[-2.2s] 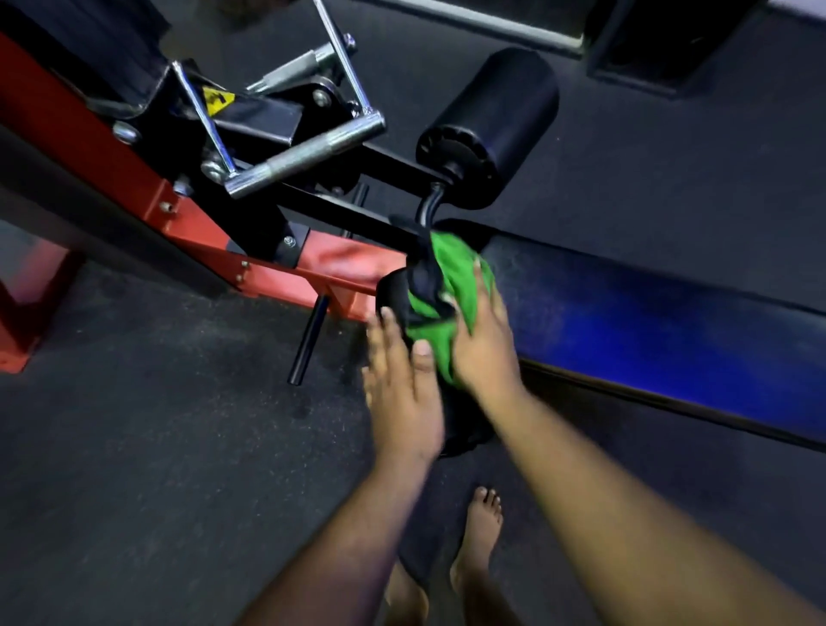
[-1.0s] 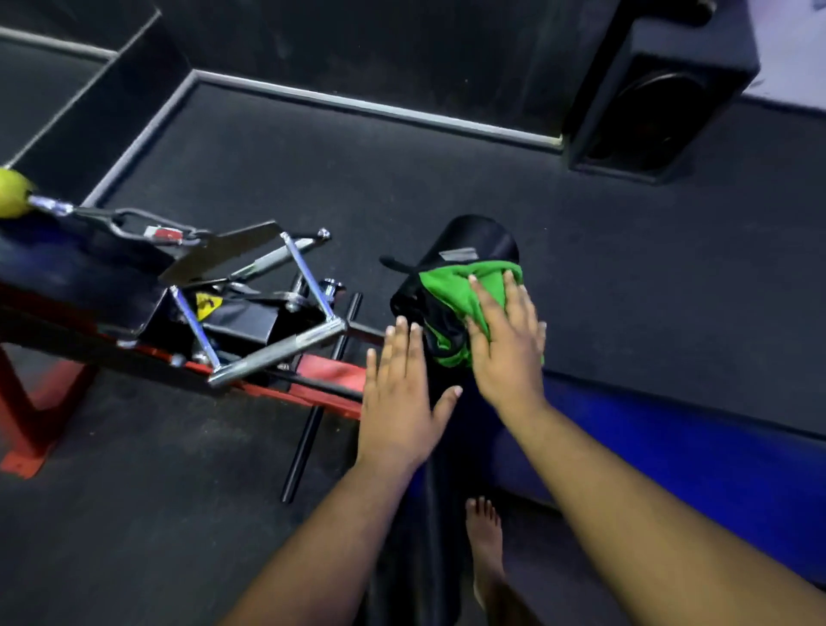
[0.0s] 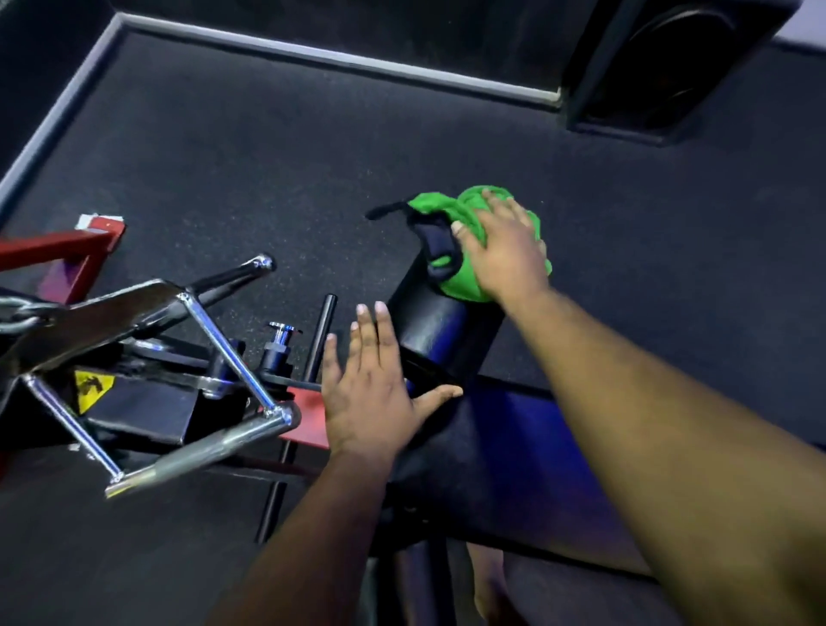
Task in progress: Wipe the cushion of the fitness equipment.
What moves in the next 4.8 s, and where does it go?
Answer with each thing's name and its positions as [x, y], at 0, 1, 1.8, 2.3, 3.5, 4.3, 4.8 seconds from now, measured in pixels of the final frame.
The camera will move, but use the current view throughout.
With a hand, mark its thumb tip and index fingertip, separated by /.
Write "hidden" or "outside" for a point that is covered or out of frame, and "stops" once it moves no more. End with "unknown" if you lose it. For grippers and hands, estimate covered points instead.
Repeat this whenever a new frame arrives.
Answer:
green and black cleaning cloth: [475, 241] [449, 302] [463, 269] [473, 307] [484, 272] [455, 360] [556, 612]
left hand: [458, 389]/[370, 309] [449, 386]/[373, 321] [457, 385]/[363, 312] [452, 389]/[374, 304] [455, 389]/[370, 307] [433, 394]/[365, 309] outside
right hand: [453, 229]/[466, 215] [418, 306]/[424, 267] [428, 265]/[434, 238] [479, 304]/[506, 280] [481, 260]/[509, 242] [464, 337]/[456, 303] [551, 618]/[526, 498]

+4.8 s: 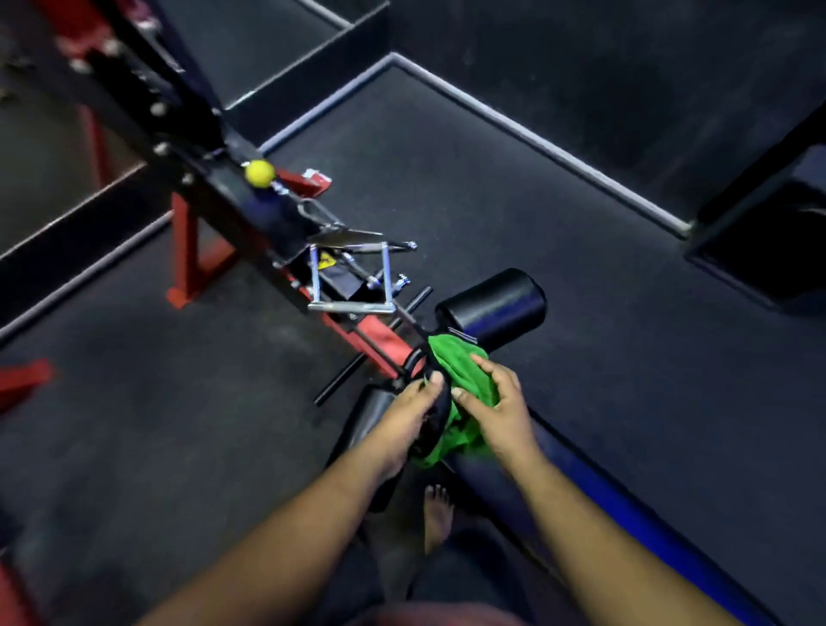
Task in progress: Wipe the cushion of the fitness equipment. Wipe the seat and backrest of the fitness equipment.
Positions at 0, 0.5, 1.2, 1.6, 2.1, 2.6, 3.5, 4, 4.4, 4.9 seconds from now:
green and black cleaning cloth: [456, 396] [195, 519] outside outside outside outside hidden hidden hidden hidden
left hand: [450, 385]/[454, 409] [145, 525]/[159, 488] outside outside unknown
right hand: [453, 398]/[467, 364] [215, 482]/[227, 475] outside outside outside unknown

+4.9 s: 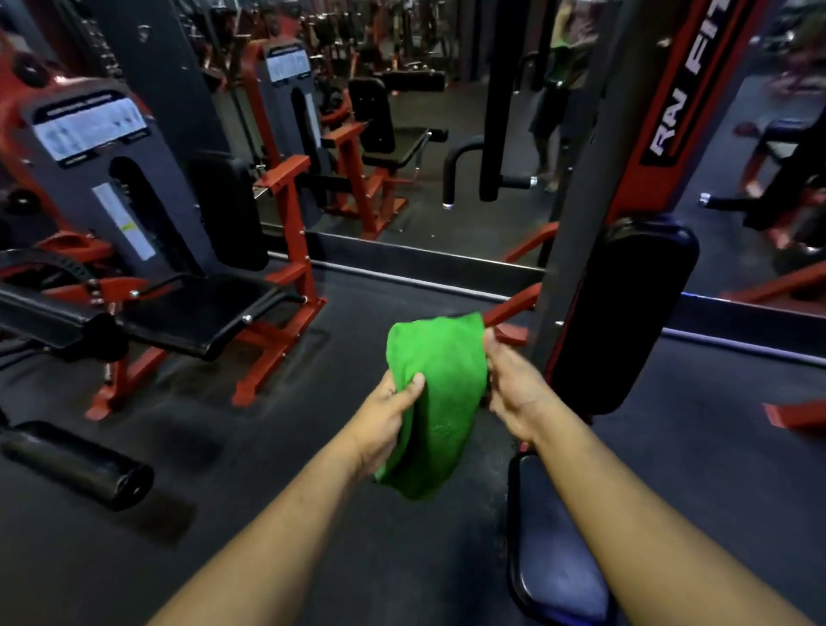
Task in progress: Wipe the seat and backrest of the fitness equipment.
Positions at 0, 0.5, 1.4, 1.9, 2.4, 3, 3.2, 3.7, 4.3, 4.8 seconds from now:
green and black cleaning cloth: [436, 398] [430, 369] [542, 332] [611, 257] [641, 252] [614, 340] [626, 299] [608, 341] [582, 351] [617, 372]
left hand: [427, 383]/[428, 369] [419, 340]/[417, 328] [533, 298]/[532, 293] [627, 209]/[636, 196] [657, 219]/[696, 215] [654, 240]/[703, 230] [653, 242]/[703, 232] [653, 238]/[703, 228] stops
right hand: [481, 333]/[454, 341] [460, 363]/[457, 358] [589, 319]/[596, 327] [635, 260]/[667, 278] [663, 229]/[703, 230] [645, 324]/[665, 351] [648, 279]/[686, 283] [641, 326]/[658, 354] [594, 345]/[620, 363] [653, 361]/[655, 371]

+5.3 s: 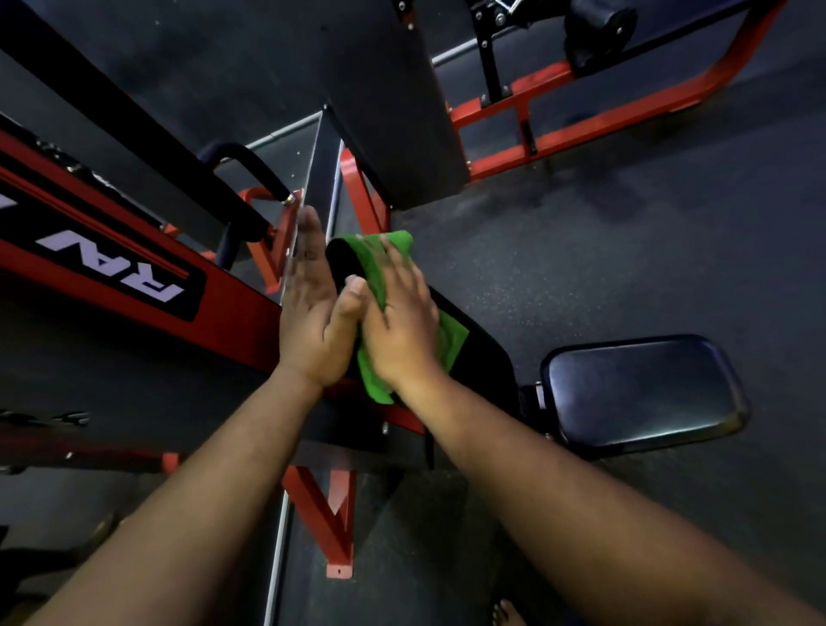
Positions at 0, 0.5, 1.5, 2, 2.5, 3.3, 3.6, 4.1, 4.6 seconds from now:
green and black cleaning cloth: [394, 318] [471, 384] [403, 330] [410, 317] [425, 327] [429, 365] [527, 422] [658, 461] [698, 396]
left hand: [355, 268]/[307, 211] [383, 284]/[359, 231] [398, 291]/[354, 219] [415, 308]/[373, 214] [415, 309]/[384, 225] [413, 298]/[377, 227] [472, 376]/[403, 306] [637, 444]/[629, 425] [662, 393]/[628, 385]
right hand: [357, 280]/[370, 236] [462, 367]/[476, 329] [376, 277]/[396, 249] [370, 254]/[383, 228] [395, 280]/[406, 250] [399, 358]/[419, 298] [494, 400]/[511, 345] [652, 423]/[690, 363] [697, 371]/[722, 341]

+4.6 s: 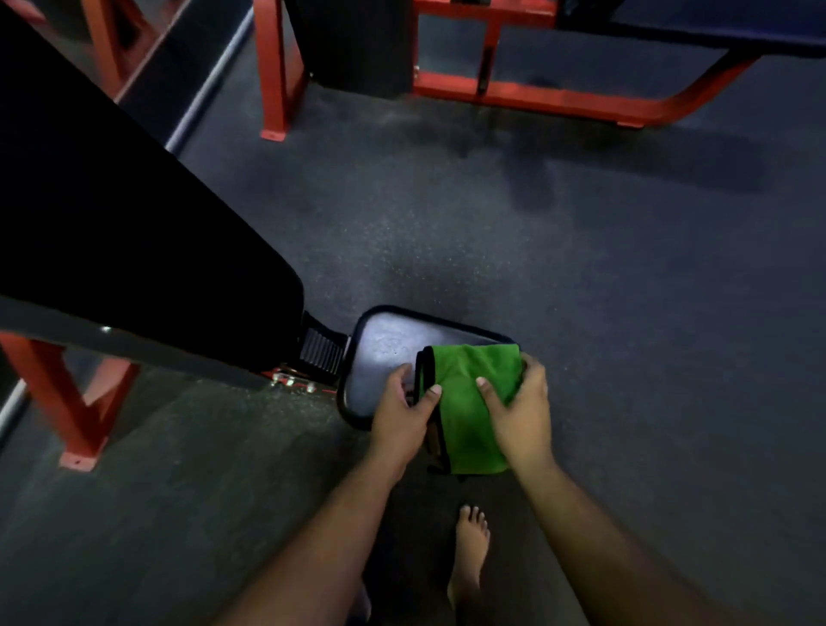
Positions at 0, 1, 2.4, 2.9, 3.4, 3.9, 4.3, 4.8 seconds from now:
green and black cleaning cloth: [470, 407] [450, 364] [486, 410] [456, 411] [417, 375] [378, 396] [475, 407] [493, 398]
left hand: [438, 391]/[416, 371] [392, 392]/[371, 359] [390, 391]/[369, 358] [391, 391]/[370, 358] [365, 408]/[348, 377] [331, 402]/[316, 374] [389, 405]/[375, 369] [416, 389]/[404, 349]
right hand: [480, 382]/[519, 359] [418, 367]/[416, 335] [463, 414]/[473, 381] [426, 416]/[429, 381] [384, 373]/[380, 340] [354, 432]/[338, 403] [449, 433]/[442, 398] [466, 393]/[475, 362]

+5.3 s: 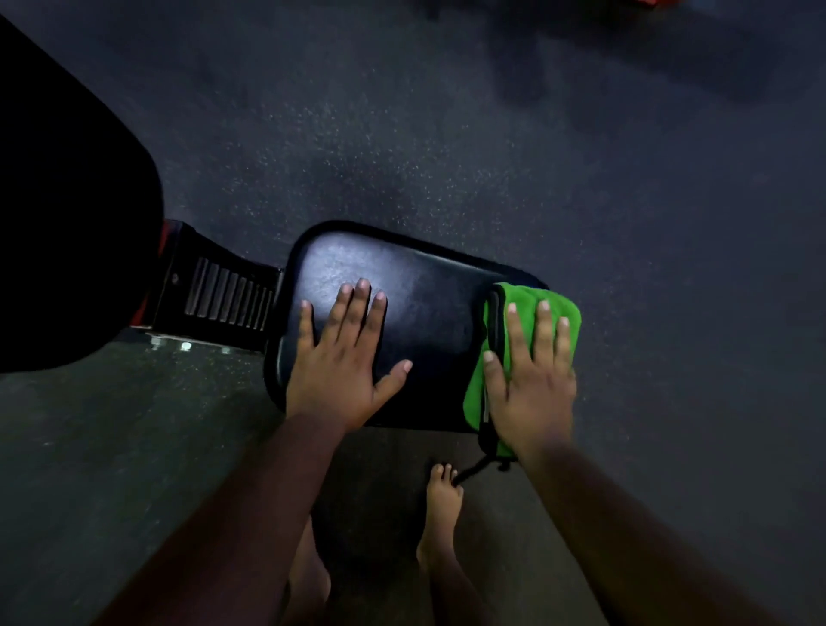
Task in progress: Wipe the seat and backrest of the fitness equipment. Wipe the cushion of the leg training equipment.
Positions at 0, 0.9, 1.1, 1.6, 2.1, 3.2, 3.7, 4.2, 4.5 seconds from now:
green and black cleaning cloth: [523, 365] [385, 367] [489, 356] [380, 408] outside hidden hidden hidden hidden
left hand: [401, 358]/[375, 292] [302, 377]/[281, 320] [364, 387]/[344, 328] [317, 422]/[288, 361] outside unknown
right hand: [493, 352]/[515, 309] [357, 419]/[332, 373] [450, 372]/[441, 323] [338, 443]/[335, 395] outside unknown

